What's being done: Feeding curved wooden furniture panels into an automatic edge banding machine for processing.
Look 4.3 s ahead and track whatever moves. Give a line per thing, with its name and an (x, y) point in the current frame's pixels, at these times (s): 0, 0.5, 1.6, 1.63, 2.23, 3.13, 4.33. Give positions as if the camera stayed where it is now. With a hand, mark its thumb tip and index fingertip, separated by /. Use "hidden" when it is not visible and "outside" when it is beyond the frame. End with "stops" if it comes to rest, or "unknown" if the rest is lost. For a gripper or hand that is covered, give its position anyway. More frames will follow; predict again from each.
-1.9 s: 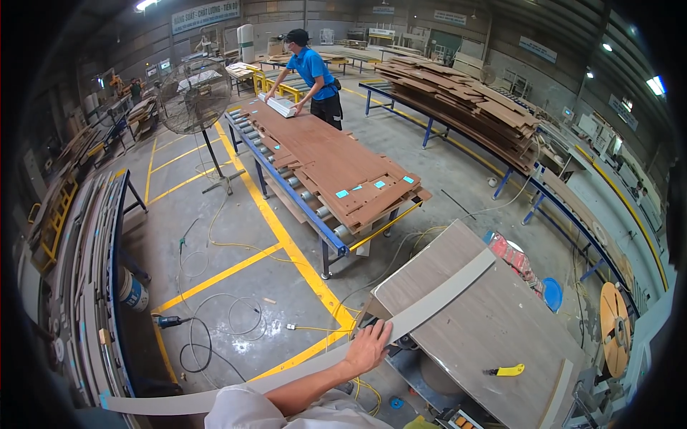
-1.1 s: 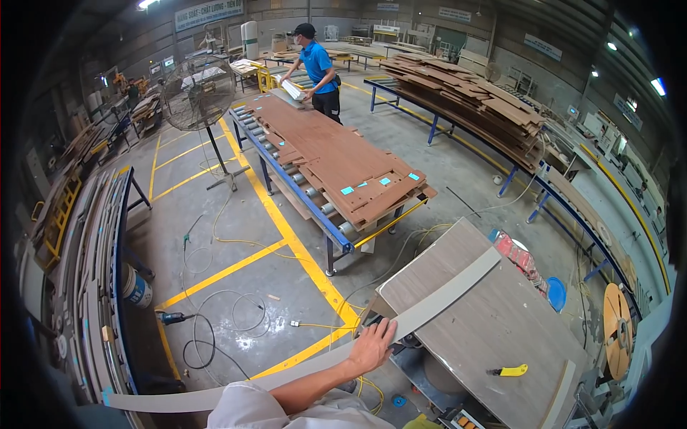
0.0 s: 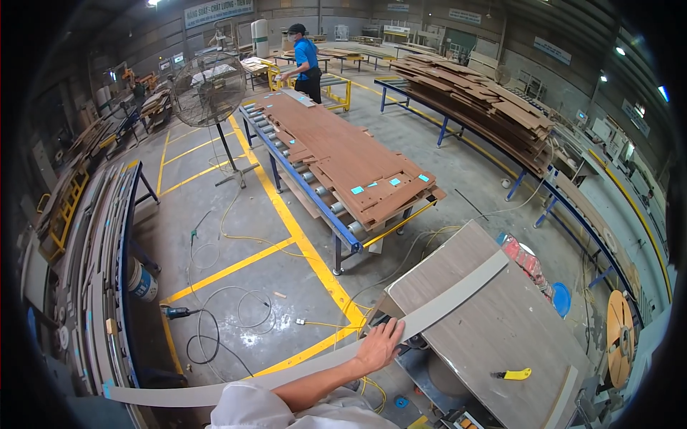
long grey strip with blue label at its tip: (331, 361) (333, 361) (313, 366) (319, 364) (290, 366) (264, 382) (266, 391)
left hand: (398, 350)/(403, 322) (399, 348)/(404, 321) (399, 342)/(403, 317) (396, 342)/(400, 318) (387, 343)/(378, 319) (266, 395)/(240, 380) (246, 388)/(236, 389)
right hand: outside outside (321, 210)/(325, 169) (316, 210)/(321, 171) (460, 392)/(465, 386) (293, 222)/(298, 178) (301, 319)/(315, 286)

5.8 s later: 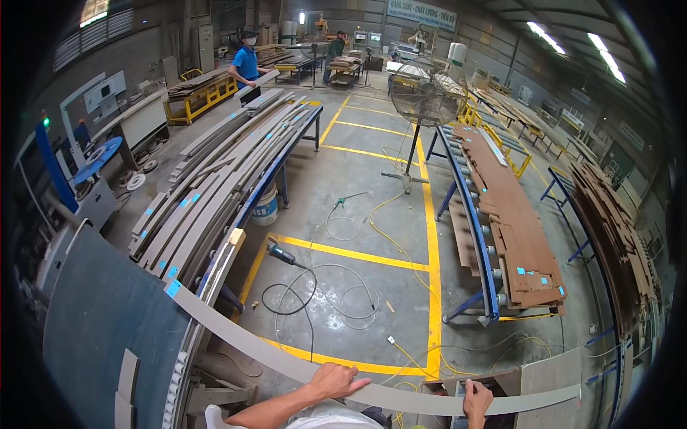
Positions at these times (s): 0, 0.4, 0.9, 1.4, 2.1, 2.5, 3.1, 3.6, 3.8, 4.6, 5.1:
long grey strip with blue label at its tip: (360, 393) (368, 391) (355, 383) (362, 391) (361, 394) (361, 394) (365, 393) (439, 401) (409, 400) (385, 398) (391, 394)
left hand: (369, 382)/(349, 378) (375, 383)/(357, 376) (374, 377)/(355, 374) (370, 382)/(352, 379) (366, 381)/(348, 378) (365, 382)/(349, 377) (361, 379)/(345, 374) (356, 377)/(341, 373) (362, 377)/(348, 372) (360, 379)/(345, 372) (366, 375)/(344, 372)
right hand: (469, 382)/(472, 384) (460, 379)/(479, 359) (472, 296)/(479, 282) (462, 372)/(468, 376) (459, 376)/(467, 376) (459, 376)/(467, 376) (457, 375)/(465, 375) (438, 365)/(456, 341) (507, 277)/(530, 246) (462, 350)/(475, 342) (448, 421)/(466, 400)

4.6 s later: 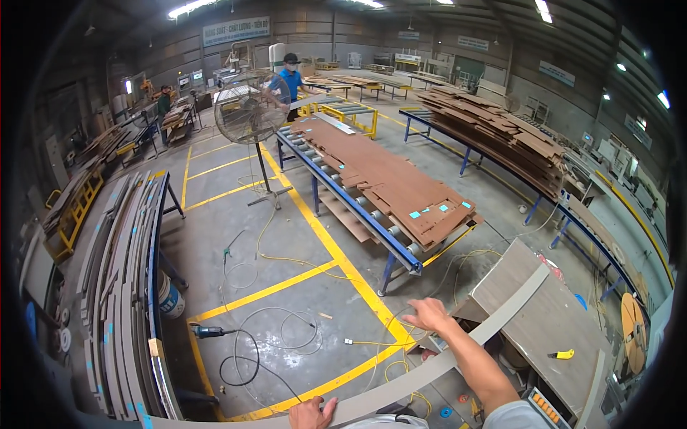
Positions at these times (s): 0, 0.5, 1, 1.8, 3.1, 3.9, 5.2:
long grey strip with blue label at its tip: (370, 401) (372, 396) (367, 322) (395, 223) (376, 184) (373, 159) (395, 177)
pair of flat grey panels with blue labels: (335, 123) (335, 123) (335, 123) (335, 123) (336, 116) (350, 136) (368, 170)
left hand: (334, 401)/(320, 402) (334, 396)/(317, 405) (334, 289)/(315, 297) (292, 290)/(286, 295) (335, 134)/(337, 128) (355, 154)/(367, 146) (308, 139)/(301, 135)
right hand: (402, 320)/(410, 305) (443, 379)/(443, 353) (443, 358)/(454, 337) (392, 236)/(402, 238) (341, 185)/(346, 190) (345, 156)/(348, 161) (355, 183)/(362, 186)

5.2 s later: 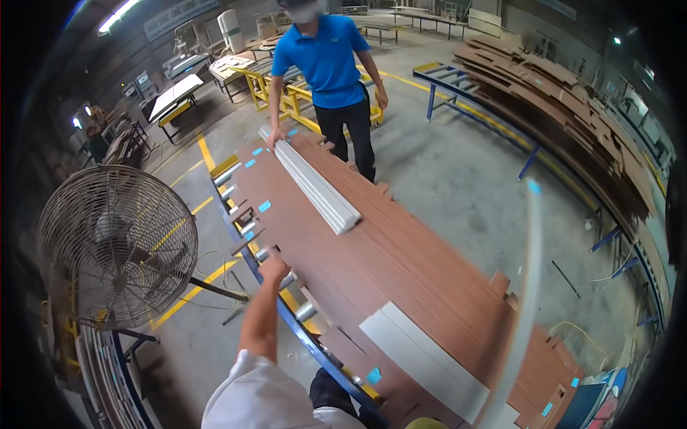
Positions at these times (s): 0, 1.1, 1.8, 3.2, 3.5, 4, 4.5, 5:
long grey strip with blue label at its tip: (496, 402) outside (443, 407) outside outside outside outside hidden
pair of flat grey panels with blue labels: (435, 367) (435, 367) (435, 367) (460, 380) (461, 381) (466, 396) (480, 419) (480, 419)
bundle of short white strips: (311, 184) (333, 193) (313, 153) (317, 196) stops
left hand: (259, 255)/(241, 240) (378, 247)/(389, 226) (354, 214)/(364, 182) (394, 365)/(427, 332) (399, 358)/(439, 331) (403, 370)/(446, 349) outside unknown

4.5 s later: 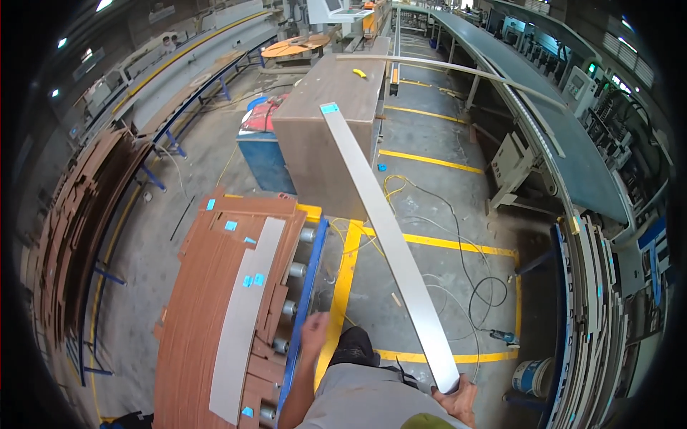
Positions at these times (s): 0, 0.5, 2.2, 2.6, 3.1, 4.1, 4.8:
long grey strip with blue label at its tip: (419, 300) (413, 212) (446, 79) (430, 69) (413, 58) (414, 71) (388, 91)
left hand: (327, 317)/(325, 316) (396, 219)/(406, 222) (427, 101)/(433, 105) (416, 87)/(422, 90) (399, 79)/(402, 81) (415, 140)/(405, 140) (395, 138)/(392, 141)
right hand: (435, 389)/(455, 386) (453, 311)/(472, 297) (502, 135)/(505, 126) (488, 114)/(489, 105) (463, 85)/(459, 75) (401, 87)/(390, 81) (353, 103)/(338, 100)

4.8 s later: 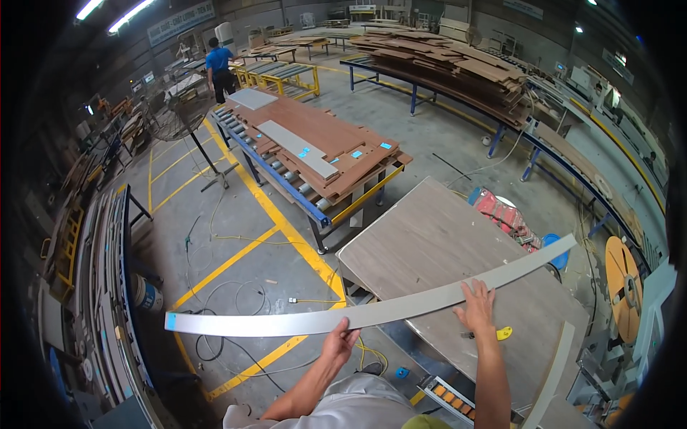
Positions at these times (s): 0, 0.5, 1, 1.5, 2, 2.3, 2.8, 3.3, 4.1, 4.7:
long grey strip with blue label at its tip: (381, 312) (402, 297) (517, 326) stops
left hand: (343, 318)/(348, 318) (369, 306)/(374, 324) (513, 365)/(505, 367) (559, 398)/(567, 366) (567, 420)/(582, 394) (554, 416)/(567, 396) (565, 426)/(574, 409) outside/(576, 417) unknown
right hand: (456, 313)/(465, 286) outside outside outside unknown

